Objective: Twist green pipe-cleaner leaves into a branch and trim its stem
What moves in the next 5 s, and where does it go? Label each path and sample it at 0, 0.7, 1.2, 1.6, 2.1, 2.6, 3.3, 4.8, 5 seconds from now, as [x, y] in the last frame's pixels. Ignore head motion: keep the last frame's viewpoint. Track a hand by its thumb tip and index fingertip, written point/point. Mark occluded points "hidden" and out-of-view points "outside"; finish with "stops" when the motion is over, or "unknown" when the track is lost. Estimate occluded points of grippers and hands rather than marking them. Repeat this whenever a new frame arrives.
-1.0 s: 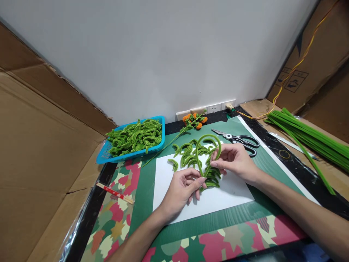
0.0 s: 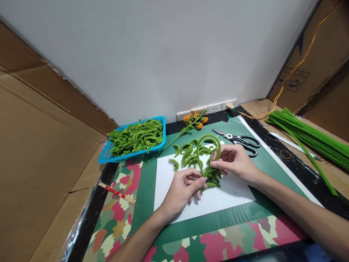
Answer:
green pipe cleaner: [209, 138] [208, 136] [209, 136] [210, 136] [210, 136] [209, 137] [209, 137] [193, 134] [194, 135]
left hand: [209, 178]/[203, 182] [205, 174]/[202, 180] [207, 176]/[203, 181] [208, 177]/[202, 180] [207, 176]/[203, 181] [207, 176]/[203, 180] [208, 177]/[203, 180] [198, 169]/[197, 174] [198, 169]/[197, 175]
right hand: [210, 169]/[213, 162] [213, 167]/[215, 161] [211, 170]/[214, 163] [211, 168]/[214, 161] [211, 167]/[214, 161] [211, 169]/[214, 162] [211, 170]/[213, 163] [240, 144]/[237, 133] [238, 143]/[237, 133]

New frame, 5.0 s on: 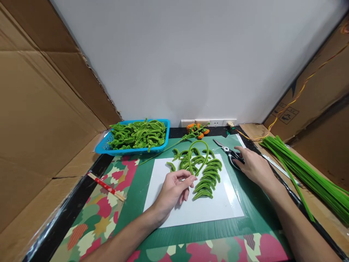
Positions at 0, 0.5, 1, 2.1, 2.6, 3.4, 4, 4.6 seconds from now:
green pipe cleaner: [198, 143] [201, 143] [200, 142] [200, 143] [193, 144] [202, 154] [203, 156] [202, 153]
black and white scissors: [231, 153] [232, 143] [226, 146] [221, 155] [221, 156] [222, 155] [224, 154] [225, 152]
right hand: [235, 159]/[234, 149] [234, 147]/[240, 139] [230, 154]/[231, 142] [218, 162]/[218, 149] [218, 164]/[217, 150] [222, 163]/[219, 150] [221, 161]/[222, 148] [222, 160]/[223, 147]

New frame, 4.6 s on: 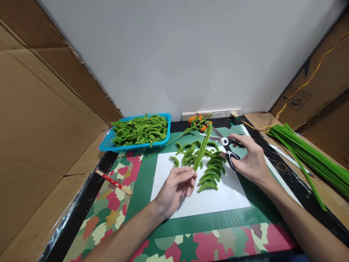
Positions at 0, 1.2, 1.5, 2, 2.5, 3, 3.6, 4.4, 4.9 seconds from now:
black and white scissors: [228, 144] [227, 145] [225, 145] [226, 147] [233, 142] [231, 143] [234, 141] stops
left hand: [195, 171]/[195, 178] [195, 170]/[193, 176] [195, 169]/[193, 176] [194, 168]/[193, 174] [197, 169]/[195, 175] [201, 174]/[200, 181] [198, 171]/[196, 177] [195, 168]/[192, 174] [193, 165]/[191, 170]
right hand: [225, 152]/[226, 139] [224, 153]/[226, 141] [221, 152]/[224, 141] [231, 153]/[226, 140] [239, 152]/[232, 137] [232, 150]/[230, 138] [239, 151]/[235, 135] [244, 148]/[236, 134] [242, 147]/[235, 134]

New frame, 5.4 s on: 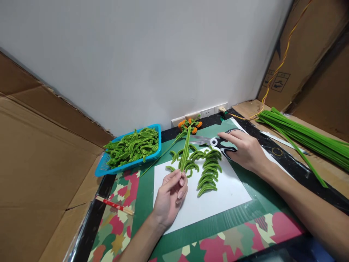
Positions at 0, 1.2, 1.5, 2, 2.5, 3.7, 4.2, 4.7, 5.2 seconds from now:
green pipe cleaner: [186, 148] [188, 150] [192, 152] [193, 151] [193, 151] [192, 151] [193, 153] [194, 156] [195, 159]
left hand: [184, 172]/[183, 177] [186, 174]/[185, 180] [188, 174]/[187, 182] [189, 174]/[188, 181] [188, 173]/[187, 181] [185, 174]/[186, 179] [188, 178]/[189, 183] [192, 182]/[193, 187] [196, 186]/[199, 194]
right hand: [231, 147]/[217, 137] [225, 152]/[217, 143] [228, 150]/[218, 141] [232, 146]/[221, 136] [231, 148]/[221, 137] [231, 149]/[222, 140] [231, 148]/[222, 142] [230, 150]/[224, 147] [227, 152]/[220, 149]

